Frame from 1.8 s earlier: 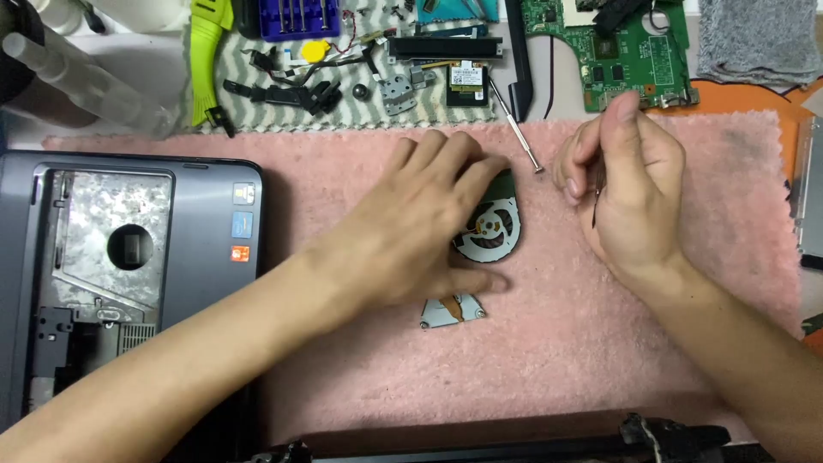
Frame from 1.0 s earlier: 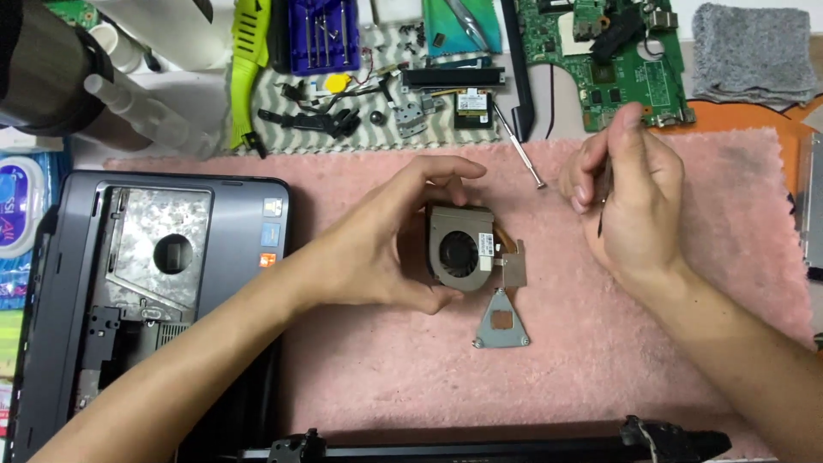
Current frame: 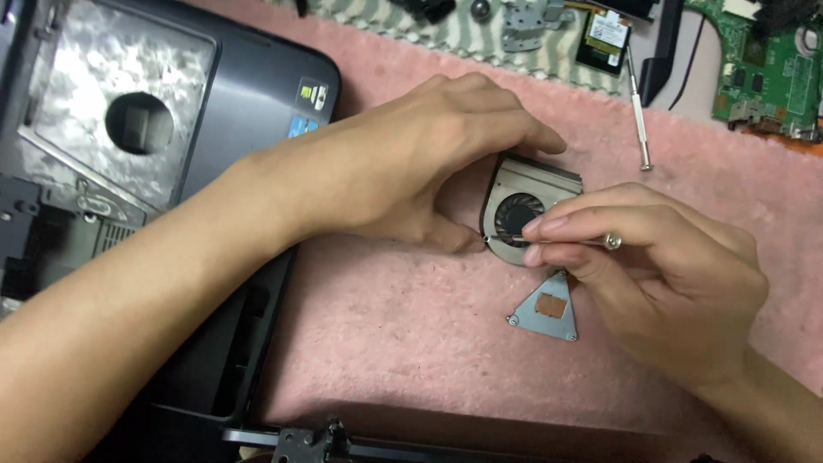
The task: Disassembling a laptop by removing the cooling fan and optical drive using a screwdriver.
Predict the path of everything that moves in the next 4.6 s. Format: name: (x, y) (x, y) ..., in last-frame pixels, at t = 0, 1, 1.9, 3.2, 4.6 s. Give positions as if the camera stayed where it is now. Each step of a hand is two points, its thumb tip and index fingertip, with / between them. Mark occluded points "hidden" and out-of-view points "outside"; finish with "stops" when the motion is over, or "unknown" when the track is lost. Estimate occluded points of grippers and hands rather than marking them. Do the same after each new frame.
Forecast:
larger metal precision screwdriver: (559, 240) (552, 254) (537, 259) (560, 245) (495, 232)
left hand: (468, 249)/(557, 152) (463, 260)/(552, 166) (470, 244)/(553, 167) (473, 237)/(556, 168) (499, 229)/(555, 169)
right hand: (535, 241)/(557, 223) (528, 242)/(545, 246) (520, 245)/(517, 254) (544, 239)/(552, 232) (525, 252)/(485, 253)

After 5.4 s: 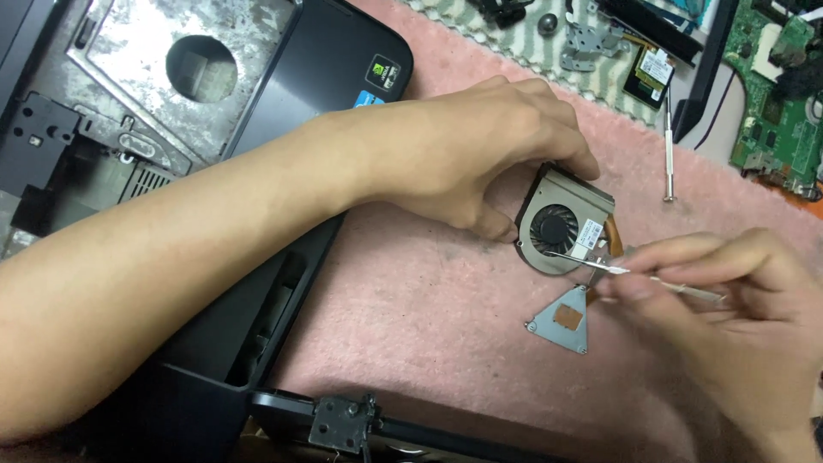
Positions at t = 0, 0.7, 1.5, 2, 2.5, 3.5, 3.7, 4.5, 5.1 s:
laptop cooling fan with copper heatsink: (561, 231) (567, 226) (553, 223) (560, 252) (569, 228) (579, 235) (578, 233) (588, 231) (571, 229)
larger metal precision screwdriver: (639, 277) (577, 262) (574, 244) (633, 221) (703, 192) (676, 224) stops
thin silver precision screwdriver: hidden hidden hidden hidden hidden outside outside outside (673, 238)
left hand: (507, 225)/(589, 190) (502, 240)/(597, 179) (521, 237)/(583, 199) (524, 231)/(553, 194) (515, 232)/(590, 189) (520, 259)/(594, 184) (517, 257)/(595, 180) (527, 258)/(603, 183) (509, 246)/(589, 181)
right hand: (634, 282)/(672, 274) (567, 255)/(561, 247) (566, 245)/(555, 251) (531, 175)/(521, 186) (679, 193)/(655, 159) outside outside outside (641, 245)/(626, 234)

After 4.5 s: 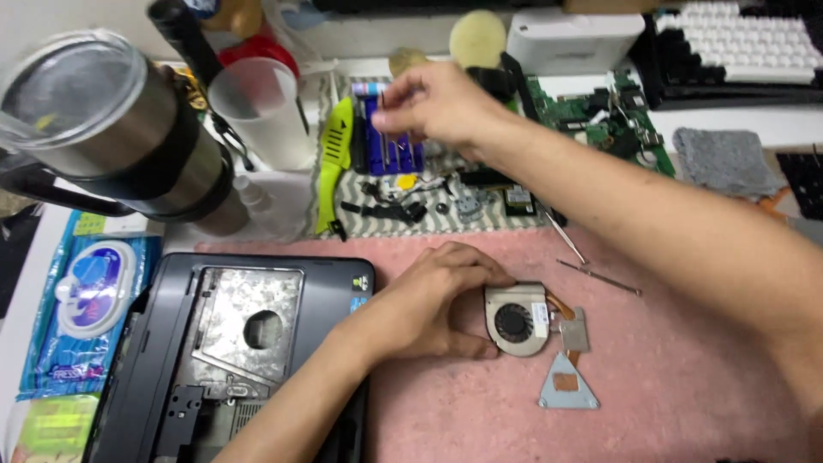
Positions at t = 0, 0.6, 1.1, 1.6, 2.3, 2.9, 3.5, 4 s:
laptop cooling fan with copper heatsink: (521, 322) (517, 323) (513, 322) (512, 322) (510, 321) (505, 315) (507, 315) (515, 317)
thin silver precision screwdriver: (383, 129) (565, 305) (541, 331) (517, 340) (509, 351) (494, 349) (494, 349) (505, 342)
left hand: (493, 358)/(512, 287) (483, 354)/(508, 287) (484, 356)/(510, 285) (483, 357)/(509, 289) (475, 356)/(507, 291) (475, 355)/(507, 290) (476, 357)/(510, 289) (486, 351)/(519, 290)
right hand: (382, 125)/(380, 108) (546, 319)/(538, 315) (532, 341)/(516, 336) (510, 350)/(507, 339) (503, 346)/(499, 353) (514, 385)/(490, 350) (498, 364)/(500, 346) (522, 336)/(512, 344)

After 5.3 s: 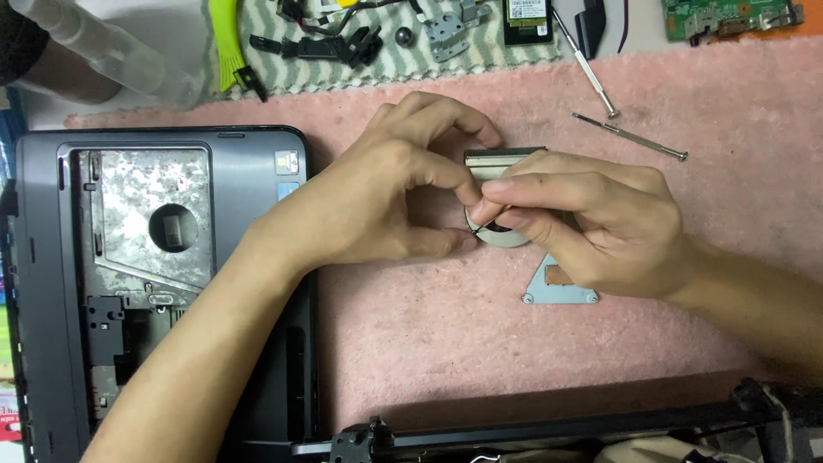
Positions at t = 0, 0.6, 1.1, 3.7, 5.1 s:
laptop cooling fan with copper heatsink: (502, 195) (513, 205) (518, 210) (524, 189) (530, 168)
thin silver precision screwdriver: (491, 219) (544, 172) (546, 170) hidden (597, 149)
left hand: (473, 253)/(478, 225) (480, 244)/(482, 226) (399, 58)/(413, 50) unknown
right hand: (494, 220)/(496, 189) (573, 169)/(598, 117) (557, 160)/(554, 121) (529, 243)/(500, 130) (567, 249)/(593, 29)

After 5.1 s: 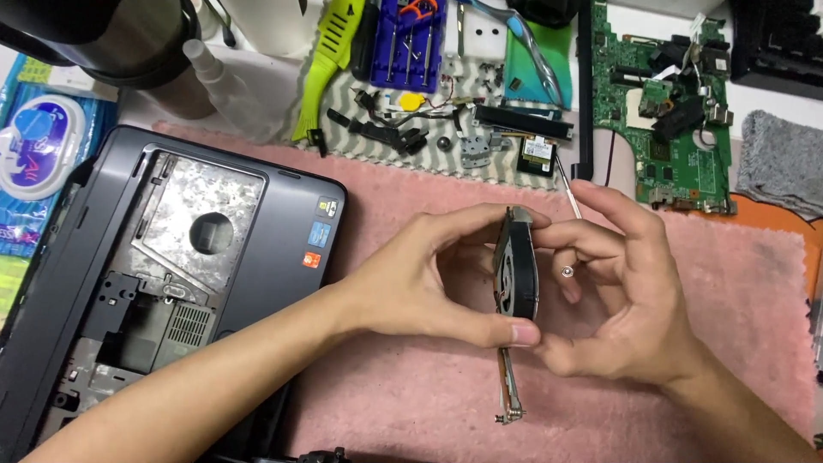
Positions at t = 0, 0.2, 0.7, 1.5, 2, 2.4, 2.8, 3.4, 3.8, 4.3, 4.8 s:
laptop cooling fan with copper heatsink: (517, 273) (515, 261) (490, 243) (480, 237) (477, 235) (470, 232) (469, 234) (468, 235) (467, 237) stops
thin silver precision screwdriver: (567, 271) (558, 264) (586, 218) (551, 270) (542, 267) (534, 276) (528, 277) (537, 281) (535, 281) (535, 269) (543, 269)
left hand: (525, 342)/(556, 234) (525, 318)/(544, 222) (495, 223)/(493, 220) (481, 214)/(485, 213) (478, 208)/(480, 200) (453, 162)/(505, 237) (449, 169)/(499, 207) (452, 160)/(503, 214) (451, 161)/(502, 214) (454, 166)/(506, 220) (454, 165)/(511, 213)
right hand: (532, 343)/(577, 190) (529, 327)/(561, 188) (583, 221)/(559, 188) (531, 271)/(520, 268) (517, 268)/(508, 267) (509, 273)/(497, 266) (507, 273)/(496, 266) (517, 279)/(499, 270) (510, 278)/(495, 270) (510, 262)/(494, 269) (521, 266)/(501, 270)

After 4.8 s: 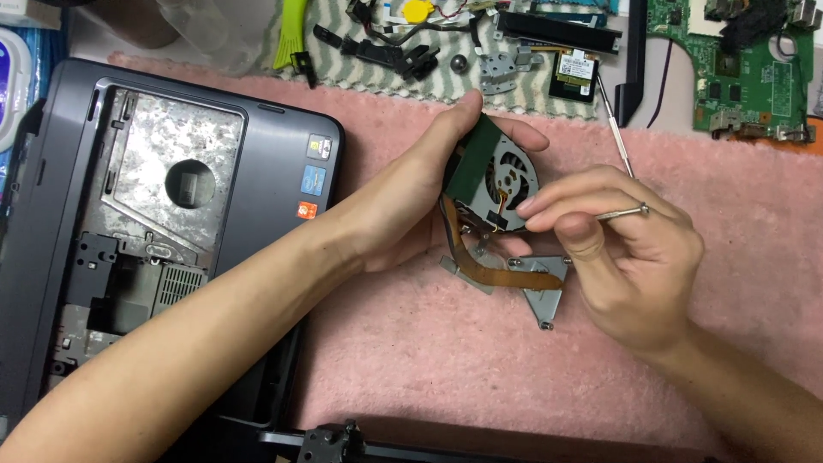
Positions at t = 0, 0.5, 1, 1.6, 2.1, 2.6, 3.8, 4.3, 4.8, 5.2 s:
laptop cooling fan with copper heatsink: (496, 186) (491, 183) (496, 182) (505, 197) (503, 196) (505, 197) (532, 223) (535, 230) (565, 189) (535, 172)
thin silver precision screwdriver: (586, 219) (577, 227) (601, 230) (687, 199) (687, 165) (630, 192) (728, 307) (750, 331) outside (744, 283)
left hand: (476, 88)/(544, 151) (471, 84)/(540, 148) (475, 86)/(544, 153) (535, 139)/(565, 164) (541, 199)/(558, 202) (547, 190)/(566, 188) (542, 288)/(592, 131) (541, 287)/(580, 178) (568, 259)/(573, 124) (556, 238)/(543, 87)
right hand: (560, 215)/(532, 221) (549, 230)/(529, 221) (571, 235)/(541, 222) (695, 185)/(624, 201) (709, 140)/(637, 143) (620, 202)/(575, 185) (634, 280)/(644, 266) (667, 287)/(652, 269) (727, 239)/(709, 231) (667, 253)/(658, 233)

